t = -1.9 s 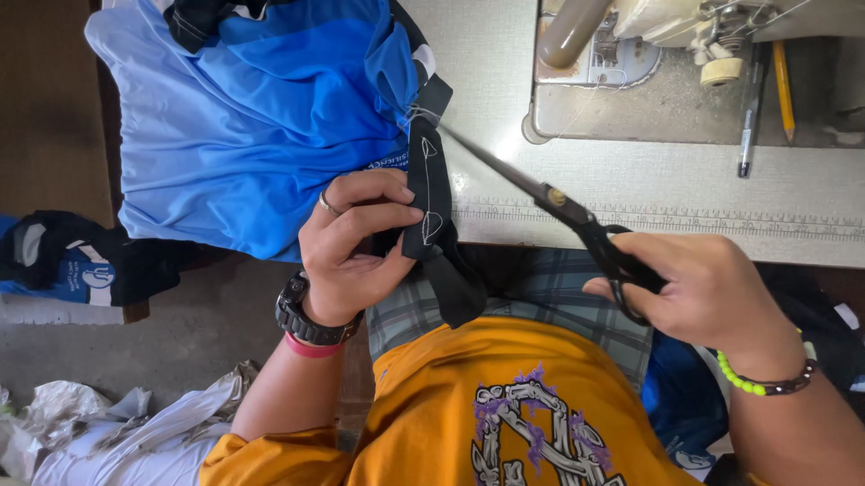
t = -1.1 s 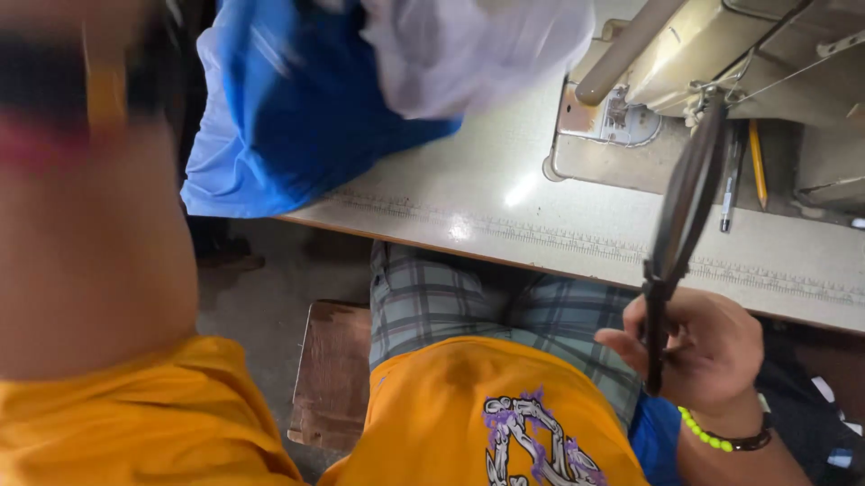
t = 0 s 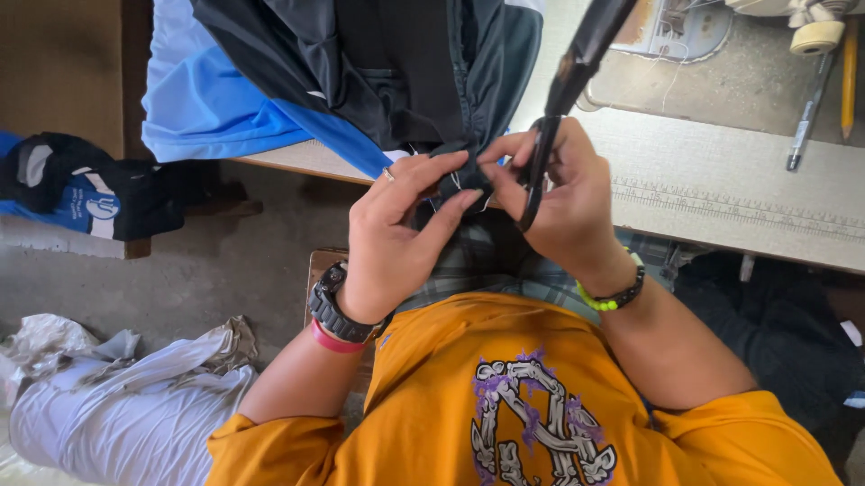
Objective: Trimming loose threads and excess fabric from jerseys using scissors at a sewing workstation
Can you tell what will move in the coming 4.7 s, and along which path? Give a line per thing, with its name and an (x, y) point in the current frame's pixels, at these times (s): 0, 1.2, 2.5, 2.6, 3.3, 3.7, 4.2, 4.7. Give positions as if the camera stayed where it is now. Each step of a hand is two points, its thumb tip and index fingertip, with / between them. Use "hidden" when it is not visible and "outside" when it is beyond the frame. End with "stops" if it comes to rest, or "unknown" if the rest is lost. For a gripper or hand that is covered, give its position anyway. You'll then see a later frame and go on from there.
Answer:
black tailor scissors: (568, 84) (549, 91) (535, 269) (535, 268) (537, 266) (538, 266) (548, 269) (548, 267)
blue, black and white jersey: (345, 74) (347, 81) (357, 78) (358, 77) (360, 74) stops
left hand: (466, 191)/(463, 157) (460, 180)/(455, 168) (439, 163)/(436, 151) (440, 161)/(436, 151) (442, 160)/(437, 150) (442, 162)/(437, 151) (425, 158)/(448, 143) (430, 155)/(445, 144)
right hand: (481, 170)/(516, 163) (483, 172)/(515, 175) (565, 344)/(582, 339) (565, 341)/(580, 337) (567, 339)/(579, 334) (566, 338)/(581, 333) (576, 347)/(607, 347) (568, 339)/(603, 346)

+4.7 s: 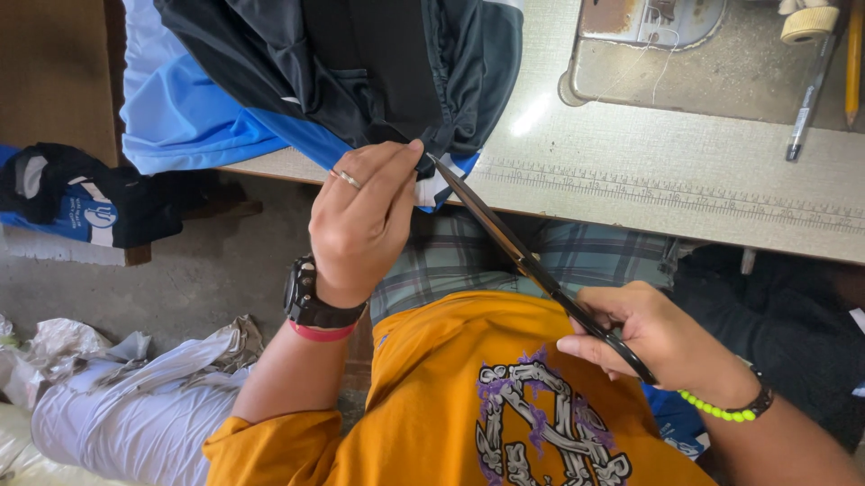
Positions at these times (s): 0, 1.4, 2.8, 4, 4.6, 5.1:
black tailor scissors: (537, 270) (505, 63) (556, 78) (528, 158) (530, 256) (534, 256)
left hand: (405, 163)/(419, 152) (420, 177)/(427, 179) (448, 190)/(437, 142) (441, 159)/(437, 150) (431, 152)/(433, 140) (431, 150)/(437, 139)
right hand: (558, 344)/(594, 350) (450, 173)/(483, 171) (485, 144)/(516, 153) (501, 230)/(530, 225) (549, 339)/(567, 326) (557, 340)/(573, 326)

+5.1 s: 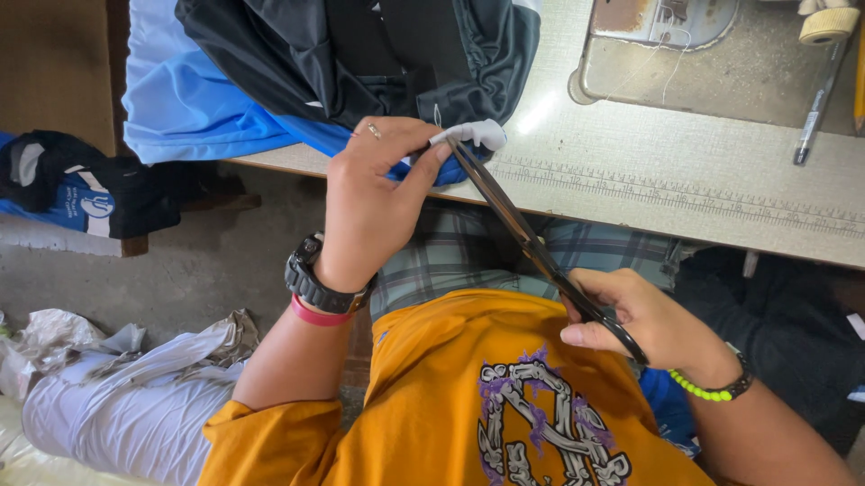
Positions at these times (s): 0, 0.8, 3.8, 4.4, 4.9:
black tailor scissors: (538, 254) (550, 264) outside outside outside
left hand: (439, 144)/(446, 134) (434, 142)/(448, 130) (551, 191)/(577, 167) outside unknown
right hand: (560, 339)/(575, 325) (568, 345)/(600, 341) (849, 287)/outside (819, 209)/outside outside

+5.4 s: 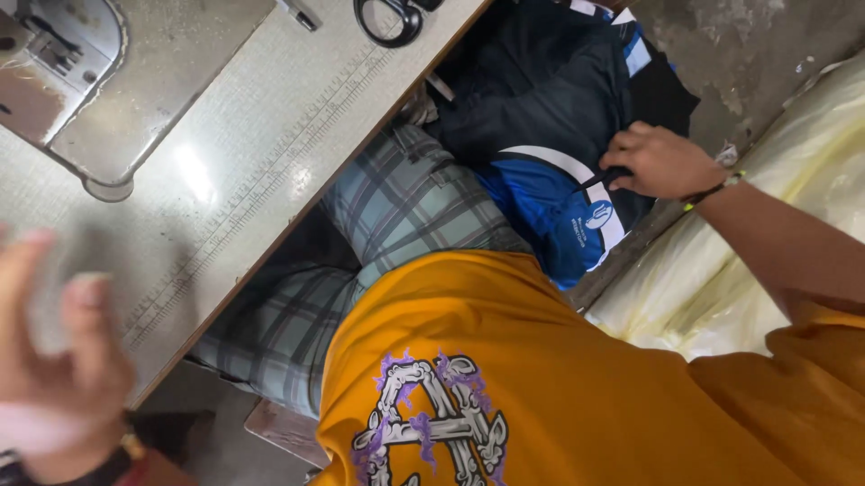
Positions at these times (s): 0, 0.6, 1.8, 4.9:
blue, black and white jersey: (561, 142) (552, 137) outside outside
right hand: (614, 187)/(608, 168) (604, 204)/(593, 182) outside outside

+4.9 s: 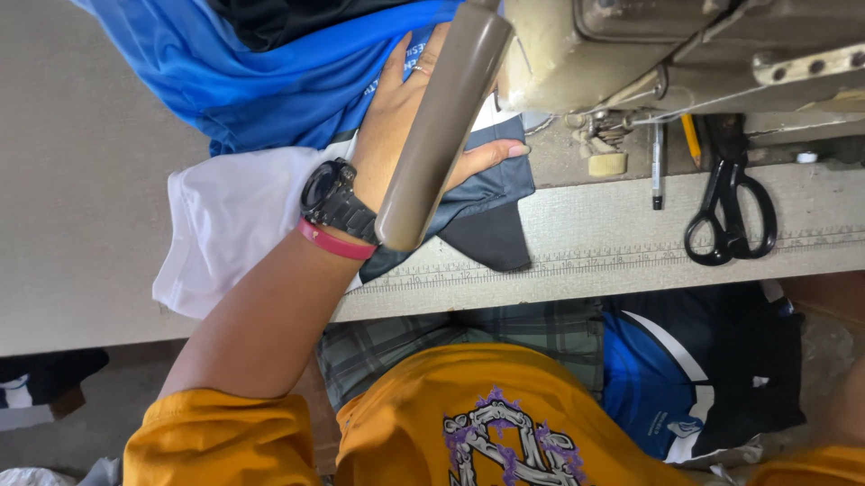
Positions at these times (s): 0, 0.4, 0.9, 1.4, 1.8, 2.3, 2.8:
blue, black and white jersey: (311, 128) (315, 130) (308, 131) (309, 128) (308, 126) (308, 115) (297, 91)
left hand: (528, 150)/(484, 99) (528, 145)/(498, 61) (527, 147)/(494, 79) (531, 146)/(483, 98) (530, 145)/(483, 95) (525, 140)/(486, 91) (517, 138)/(489, 81)
right hand: (817, 265)/(811, 258) (533, 235)/(529, 191) (525, 232)/(521, 188) (525, 232)/(523, 187) (523, 230)/(522, 186) (517, 229)/(517, 182) (499, 230)/(504, 181)

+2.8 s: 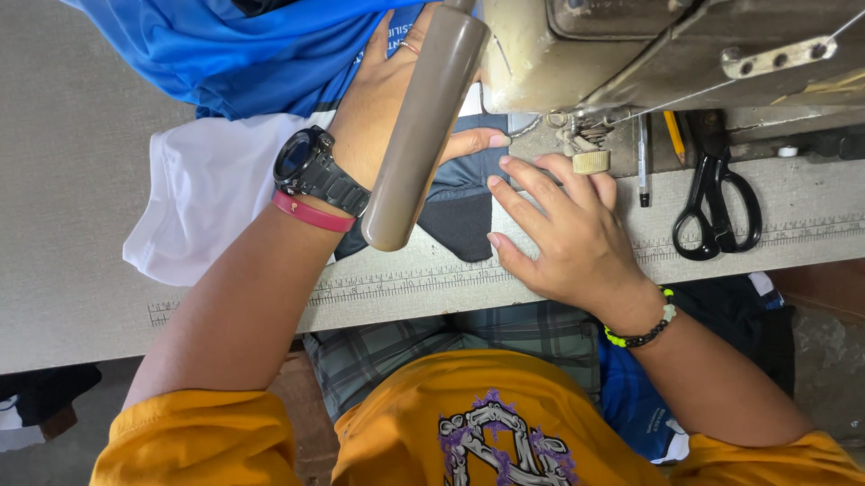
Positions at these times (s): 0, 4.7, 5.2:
left hand: (506, 142)/(477, 87) (497, 166)/(493, 54) (497, 169)/(472, 94)

